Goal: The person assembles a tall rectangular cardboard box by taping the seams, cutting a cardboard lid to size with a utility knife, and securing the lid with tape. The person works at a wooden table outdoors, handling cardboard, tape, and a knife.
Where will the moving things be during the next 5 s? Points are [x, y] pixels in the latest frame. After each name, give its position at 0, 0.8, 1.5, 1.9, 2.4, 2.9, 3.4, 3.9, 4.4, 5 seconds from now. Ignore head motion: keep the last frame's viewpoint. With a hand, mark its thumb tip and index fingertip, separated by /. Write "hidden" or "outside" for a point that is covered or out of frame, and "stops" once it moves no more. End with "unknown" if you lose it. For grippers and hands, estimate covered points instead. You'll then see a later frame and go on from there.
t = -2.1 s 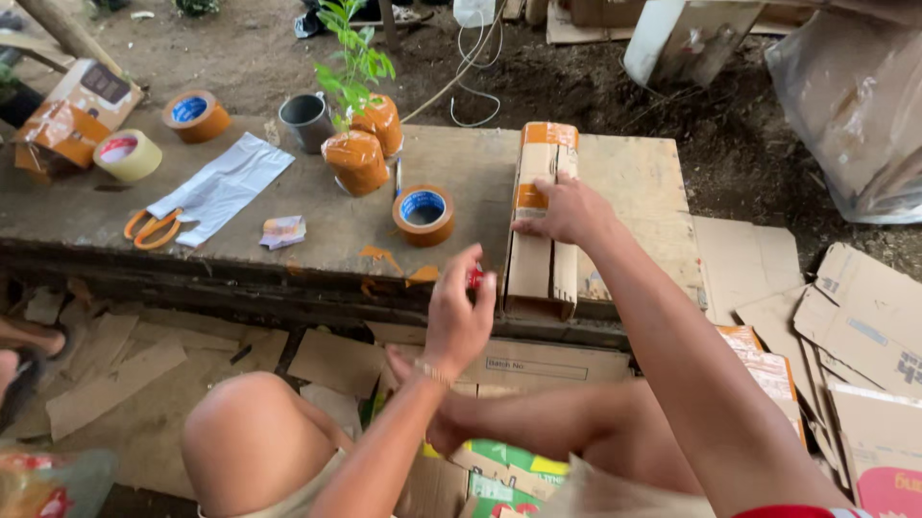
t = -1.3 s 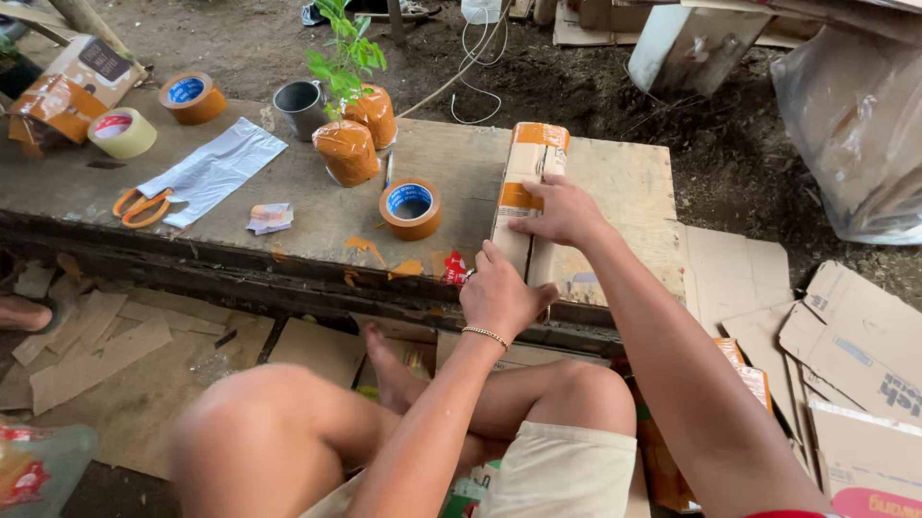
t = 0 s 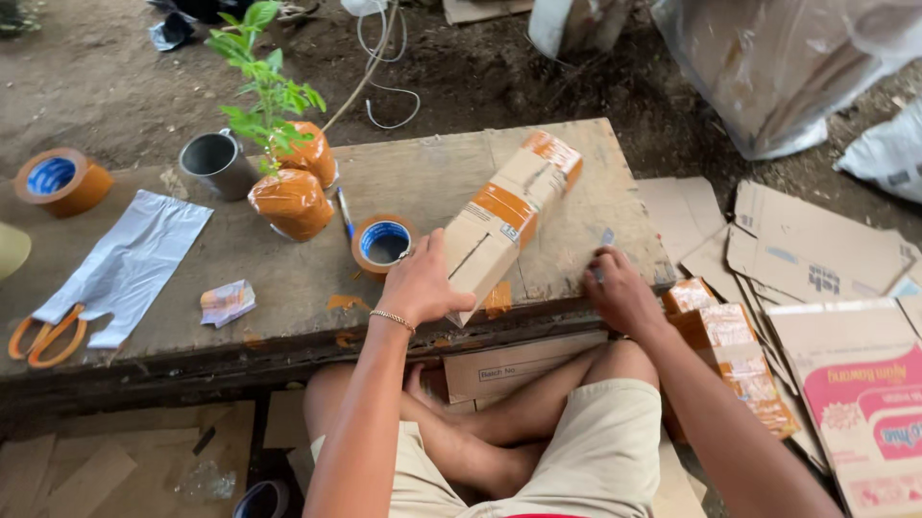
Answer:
long cardboard box with orange tape bands: [504, 223] [531, 224] [524, 229] [512, 236] [504, 229] stops
orange tape roll with blue core: [385, 246] [385, 246] [381, 239] [340, 246] [471, 229] [486, 264] [486, 265] [493, 251] [503, 295] [498, 299]
thin metal knife blade: [605, 245] [617, 241] [629, 239] stops
left hand: [470, 303]/[435, 227] [441, 261]/[457, 196] [377, 259]/[376, 221] [369, 267]/[354, 260] [491, 268]/[474, 249] [501, 321]/[489, 257] [485, 324]/[480, 243] [499, 297]/[497, 246] [512, 337]/[499, 282] [511, 343]/[491, 299]
right hand: [584, 267]/[591, 255] [570, 255]/[564, 166] [506, 286]/[487, 214] [500, 287]/[468, 235] [485, 283]/[479, 253] [582, 213]/[496, 242] [537, 243]/[507, 232] [486, 295]/[505, 237] [500, 332]/[514, 290] [499, 344]/[506, 301]

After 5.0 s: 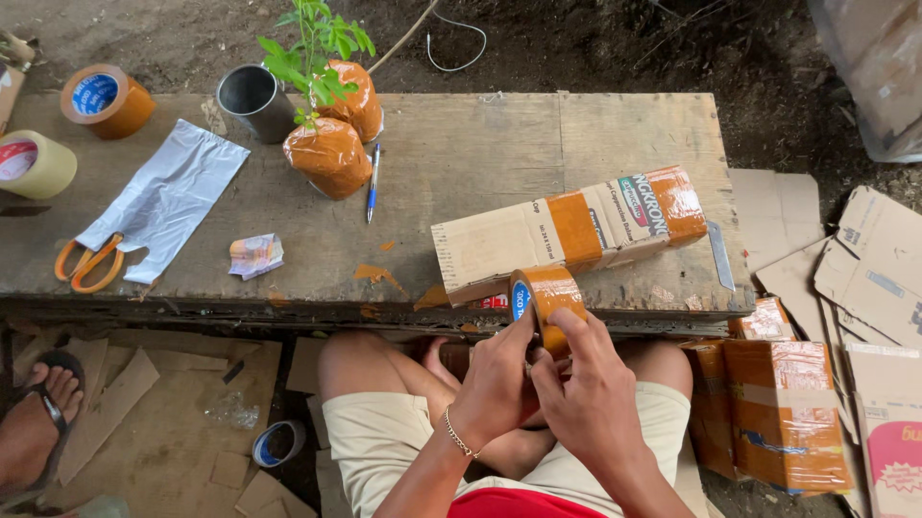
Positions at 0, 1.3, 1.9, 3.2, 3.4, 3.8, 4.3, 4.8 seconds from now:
right hand: [539, 357]/[556, 312] [536, 368]/[580, 305] [539, 365]/[564, 320] [550, 354]/[576, 317] [551, 354]/[572, 318] stops

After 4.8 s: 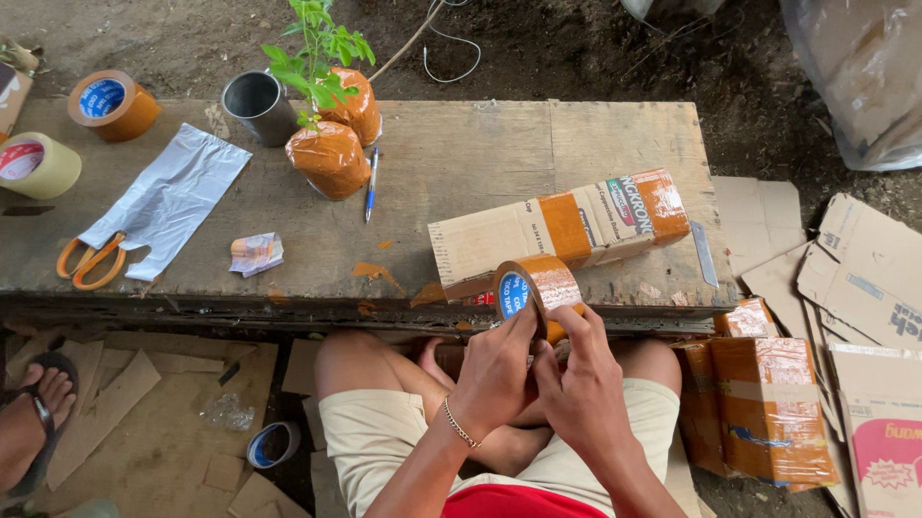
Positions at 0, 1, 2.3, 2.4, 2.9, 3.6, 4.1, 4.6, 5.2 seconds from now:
orange tape roll with blue core: [537, 298] [584, 315] [593, 314] [591, 315] [595, 312] [596, 307] [597, 310] [593, 314] [589, 315]
left hand: [545, 351]/[541, 306] [527, 325]/[535, 285] [550, 319]/[552, 305] [549, 320]/[548, 311] [554, 312]/[548, 308] [554, 317]/[558, 296] [548, 314]/[546, 304] [545, 311]/[540, 306] [538, 316]/[531, 310]
right hand: [544, 348]/[557, 307] [545, 346]/[568, 320] [546, 348]/[571, 334] [546, 350]/[572, 338] [551, 350]/[577, 341] [550, 336]/[581, 327] [550, 342]/[575, 325] [549, 346]/[575, 329] [545, 350]/[576, 336]

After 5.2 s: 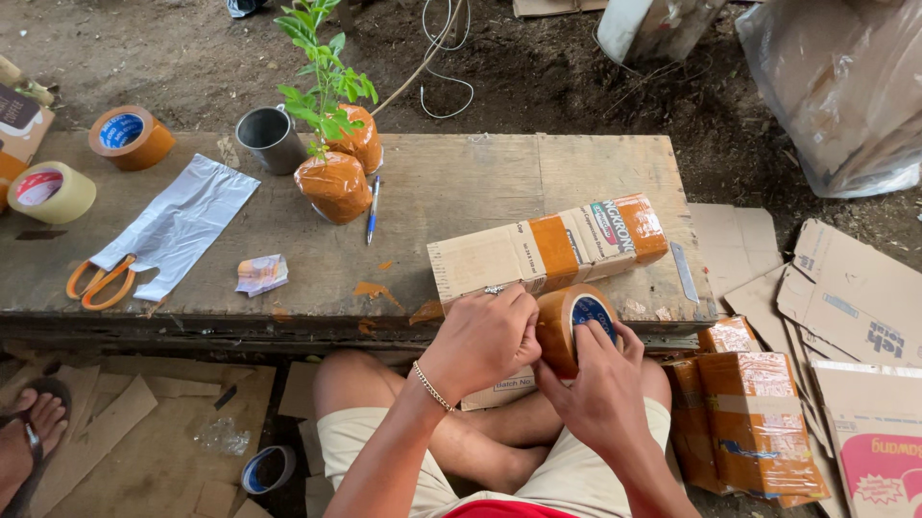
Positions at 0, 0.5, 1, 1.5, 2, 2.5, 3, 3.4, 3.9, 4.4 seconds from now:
orange tape roll with blue core: [576, 328] [579, 327] [577, 329] [569, 332] [560, 332] [553, 372] [534, 368] [514, 397] [512, 406] [521, 395]
left hand: [529, 330]/[523, 324] [536, 328]/[531, 300] [538, 327]/[535, 321] [536, 329]/[531, 325] [534, 327]/[529, 323] [547, 354]/[524, 350] [522, 354]/[518, 346] [484, 343]/[479, 338] [480, 319]/[477, 327] [476, 216]/[467, 240]
right hand: [536, 362]/[565, 349] [542, 357]/[570, 347] [537, 360]/[567, 353] [533, 363]/[565, 354] [529, 362]/[551, 347] [530, 388]/[538, 380] [516, 399]/[525, 353] [538, 481]/[531, 393] [525, 483]/[545, 440] [506, 397]/[506, 391]

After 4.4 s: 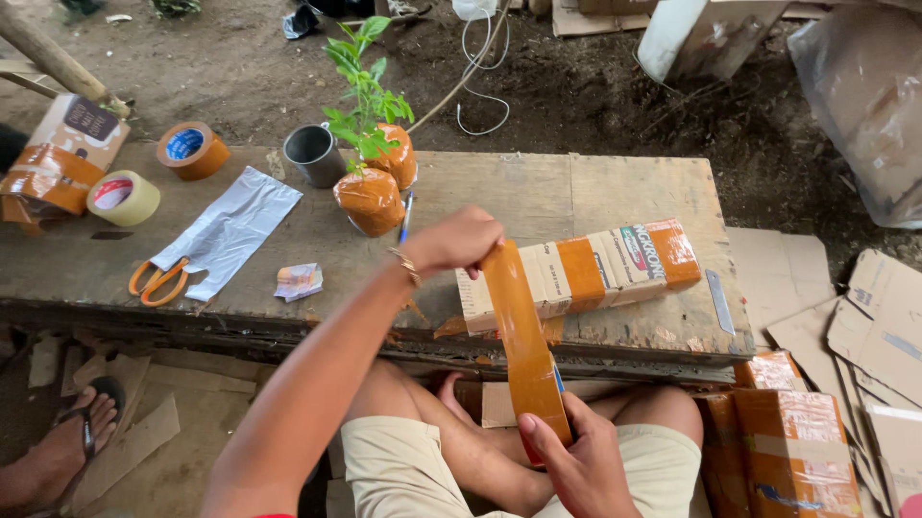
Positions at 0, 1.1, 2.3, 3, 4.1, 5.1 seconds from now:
orange tape roll with blue core: [543, 417] [531, 344] [529, 341] [531, 332] [531, 382] [517, 287]
left hand: [507, 235]/[496, 258] [533, 218]/[504, 234] [535, 239]/[502, 283] [484, 236]/[467, 252] [494, 317]/[478, 249] [498, 268]/[517, 250]
right hand: [527, 419]/[529, 412] [523, 340]/[525, 326] [522, 338]/[525, 329] [526, 321]/[526, 311] [537, 363]/[527, 371] [525, 256]/[510, 278]

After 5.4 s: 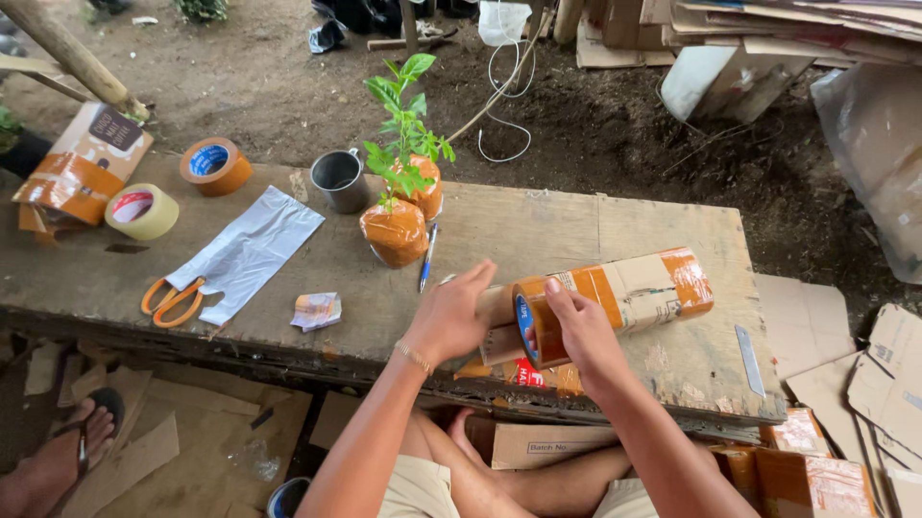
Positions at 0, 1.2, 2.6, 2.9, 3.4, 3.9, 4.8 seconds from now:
long cardboard box with orange tape bands: [592, 304] [588, 303] [583, 291] [583, 292] [598, 315] [594, 304] [600, 325]
orange tape roll with blue core: [545, 321] [545, 394] [542, 370] [542, 389] [548, 357] [551, 345] [542, 416]
left hand: [498, 318]/[497, 264] [516, 349]/[483, 288] [507, 335]/[486, 271] [509, 337]/[482, 277] [511, 326]/[487, 299] [514, 346]/[492, 269] [511, 358]/[493, 292]
right hand: [553, 282]/[534, 310] [553, 376]/[541, 383] [551, 340]/[537, 353] [544, 360]/[531, 371] [553, 326]/[535, 334] [566, 329]/[548, 334] [555, 384]/[538, 397]

